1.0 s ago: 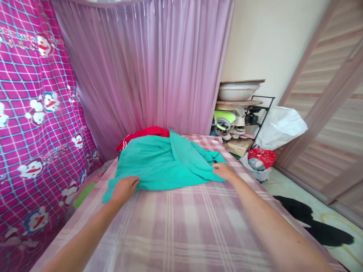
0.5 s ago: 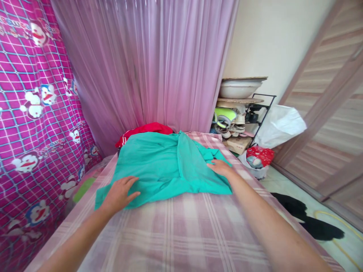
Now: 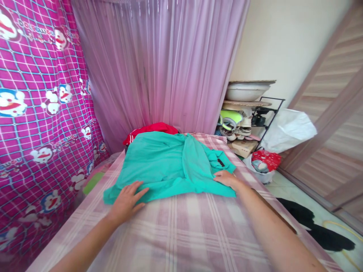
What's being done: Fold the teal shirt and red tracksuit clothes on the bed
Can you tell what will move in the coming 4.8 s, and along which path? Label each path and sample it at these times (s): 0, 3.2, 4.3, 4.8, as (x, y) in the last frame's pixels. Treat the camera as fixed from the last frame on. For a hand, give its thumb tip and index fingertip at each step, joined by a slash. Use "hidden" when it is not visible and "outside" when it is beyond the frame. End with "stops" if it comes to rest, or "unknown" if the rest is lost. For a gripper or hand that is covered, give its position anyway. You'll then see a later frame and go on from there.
teal long-sleeved shirt: (170, 168) (181, 184) (178, 185) (174, 184)
left hand: (143, 202)/(147, 190) (137, 199)/(136, 187) (132, 165)/(128, 166) (132, 164)/(126, 157)
right hand: (212, 178)/(212, 179) (232, 177)/(238, 170) (213, 175)/(214, 170) (208, 176)/(209, 170)

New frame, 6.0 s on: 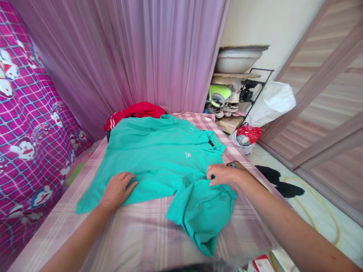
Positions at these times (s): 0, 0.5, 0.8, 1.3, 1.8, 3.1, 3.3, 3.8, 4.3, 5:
teal long-sleeved shirt: (163, 162) (164, 157) (161, 144) (162, 144) (165, 151) (163, 151) (165, 151) (163, 155) stops
left hand: (138, 183)/(137, 179) (109, 193)/(117, 187) (116, 150)/(114, 147) (107, 163)/(103, 164) unknown
right hand: (213, 185)/(209, 184) (221, 130)/(221, 129) (208, 96)/(214, 90) (210, 155)/(210, 159) (216, 165)/(216, 159) (191, 171)/(189, 162) (205, 163)/(206, 156) (207, 163)/(209, 156) stops

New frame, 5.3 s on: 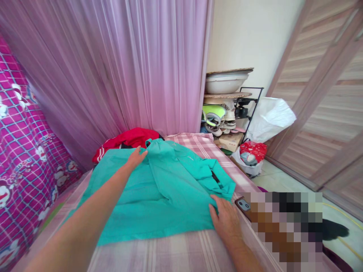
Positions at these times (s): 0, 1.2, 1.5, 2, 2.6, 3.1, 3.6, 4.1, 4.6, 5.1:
left hand: (147, 151)/(142, 147) (147, 220)/(152, 204) (129, 223)/(133, 206) (129, 223)/(132, 208) (108, 229)/(112, 214) (93, 241)/(98, 230) (76, 241)/(93, 230) (64, 255)/(85, 237) (97, 222)/(96, 218) (92, 233)/(90, 231)
right hand: (211, 203)/(210, 196) (214, 202)/(213, 194) (221, 204)/(217, 195) (170, 214)/(173, 198) (172, 213)/(174, 198) (188, 220)/(182, 209) (223, 216)/(208, 211) (215, 229)/(206, 216) (213, 200)/(218, 201) (219, 205)/(220, 198)

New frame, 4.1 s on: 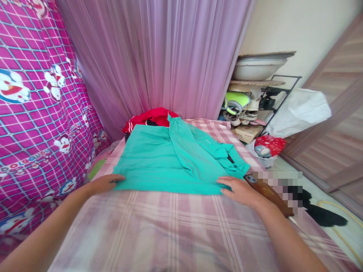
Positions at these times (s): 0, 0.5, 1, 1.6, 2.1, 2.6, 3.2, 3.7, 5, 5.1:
left hand: (116, 184)/(125, 179) (134, 171)/(131, 170) (131, 176)/(128, 176) (159, 180)/(160, 173) (143, 178)/(145, 169) (138, 178)/(139, 168) stops
right hand: (223, 189)/(216, 181) (224, 171)/(227, 173) (229, 175)/(230, 171) (200, 170)/(199, 159) unknown

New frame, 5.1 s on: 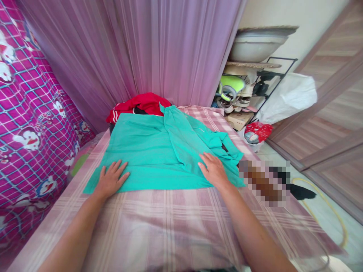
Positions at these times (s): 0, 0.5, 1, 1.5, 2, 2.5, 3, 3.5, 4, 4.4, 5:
left hand: (126, 174)/(126, 163) (134, 174)/(134, 164) (127, 174)/(130, 164) (125, 174)/(127, 163) (124, 173)/(126, 164) (124, 173)/(126, 164) (123, 174)/(126, 164) (152, 140)/(150, 138) (170, 124)/(168, 122) (165, 123)/(162, 118) (181, 136)/(179, 129)
right hand: (198, 164)/(198, 156) (187, 170)/(186, 161) (188, 171)/(187, 162) (209, 168)/(208, 162) (220, 166)/(216, 166) (230, 169)/(229, 169) (226, 168)/(225, 169) (225, 169)/(225, 174) (225, 170)/(223, 172) (225, 170)/(222, 167) (225, 171)/(222, 169)

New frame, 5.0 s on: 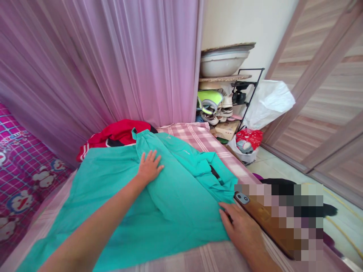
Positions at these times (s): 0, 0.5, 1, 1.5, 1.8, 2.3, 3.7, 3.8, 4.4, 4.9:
teal long-sleeved shirt: (142, 199) (143, 199) (135, 198) (135, 195) stops
left hand: (163, 166)/(162, 156) (150, 149)/(149, 142) (164, 192)/(169, 186) (183, 185)/(192, 177) (187, 192)/(191, 182) (191, 194)/(195, 183) (178, 178)/(181, 173) (178, 177)/(180, 174) (178, 175)/(178, 176) (178, 175)/(176, 179)
right hand: (222, 210)/(218, 204) (221, 209)/(217, 205) (228, 202)/(222, 199) (205, 190)/(204, 193) (197, 171)/(195, 171) (199, 172)/(198, 169) (183, 178)/(180, 168) (184, 177)/(180, 168) (182, 176)/(180, 168) (186, 175)/(181, 168)

